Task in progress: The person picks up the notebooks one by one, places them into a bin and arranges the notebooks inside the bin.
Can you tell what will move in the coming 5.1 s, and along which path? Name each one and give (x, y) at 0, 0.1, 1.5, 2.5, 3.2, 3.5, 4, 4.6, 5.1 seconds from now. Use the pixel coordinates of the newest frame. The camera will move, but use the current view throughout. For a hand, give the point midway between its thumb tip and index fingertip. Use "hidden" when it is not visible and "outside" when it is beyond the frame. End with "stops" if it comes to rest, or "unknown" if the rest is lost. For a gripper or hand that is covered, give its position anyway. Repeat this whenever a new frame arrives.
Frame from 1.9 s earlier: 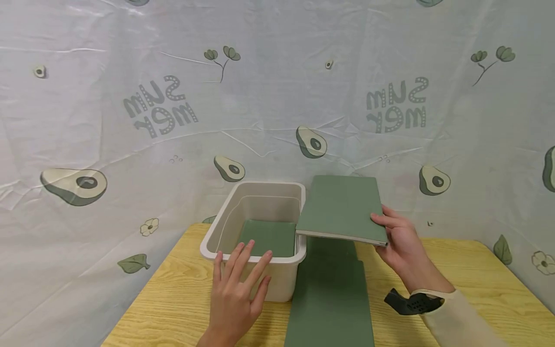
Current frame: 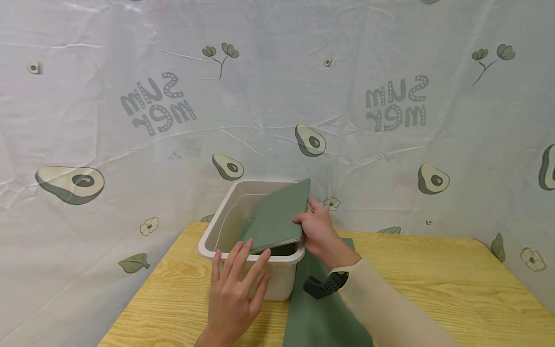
green notebook: (277, 218) (276, 219) (268, 236) stops
right hand: (293, 207) (293, 207) (267, 219) (319, 230) (332, 268) (332, 284) (332, 300) (359, 263) (378, 262)

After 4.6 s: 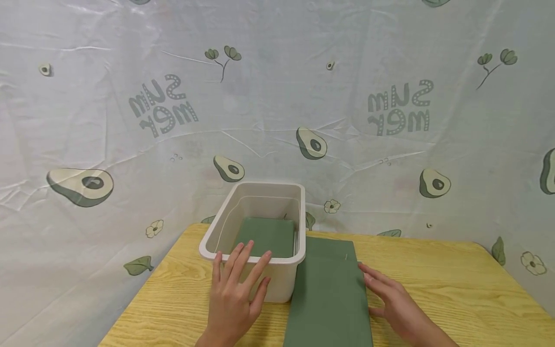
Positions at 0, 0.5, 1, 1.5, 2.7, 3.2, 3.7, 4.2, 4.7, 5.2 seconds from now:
green notebook: (329, 304) (329, 304) (329, 304) (329, 304) (332, 293) (333, 290) (340, 277) (360, 248) (354, 222) (336, 217)
right hand: (355, 268) (374, 269) (376, 286) (372, 282) (348, 269) (348, 267) (360, 247) (383, 222) (382, 199) (362, 197)

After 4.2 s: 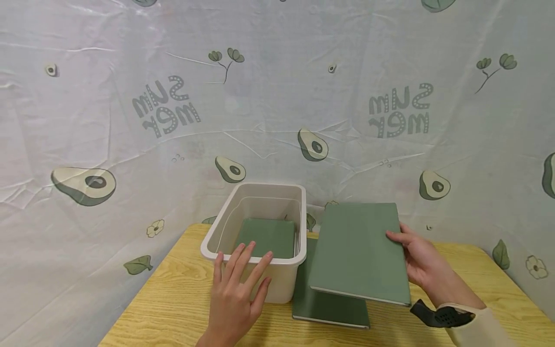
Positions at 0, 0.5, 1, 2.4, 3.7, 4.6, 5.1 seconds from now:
green notebook: (361, 250) (354, 224) (337, 218) (309, 204) (271, 232) stops
right hand: (383, 223) (382, 201) (363, 199) (336, 192) (283, 207) (283, 203) (316, 205)

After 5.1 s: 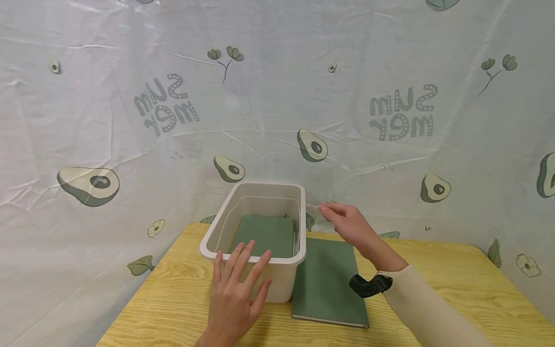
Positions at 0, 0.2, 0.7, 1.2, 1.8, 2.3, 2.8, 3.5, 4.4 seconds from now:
green notebook: (330, 280) (330, 280) (330, 280) (330, 280) (330, 280) (332, 278) (333, 277) (339, 263) (356, 223)
right hand: (313, 207) (326, 213) (339, 238) (342, 250) (357, 252) (351, 265) (347, 267) (357, 251) (382, 213)

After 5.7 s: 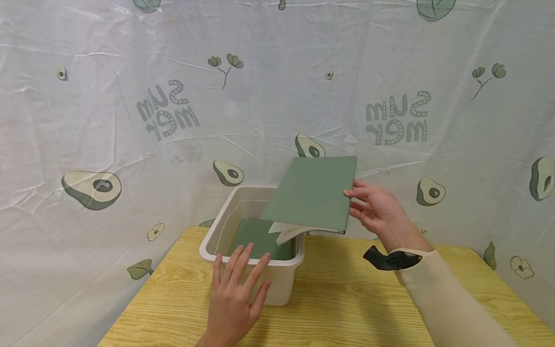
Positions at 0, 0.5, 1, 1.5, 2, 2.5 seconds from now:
green notebook: (314, 193) (297, 200) (273, 219) (266, 229) (262, 237) (263, 236)
right hand: (342, 184) (321, 192) (295, 206) (285, 214) (266, 223) (290, 225)

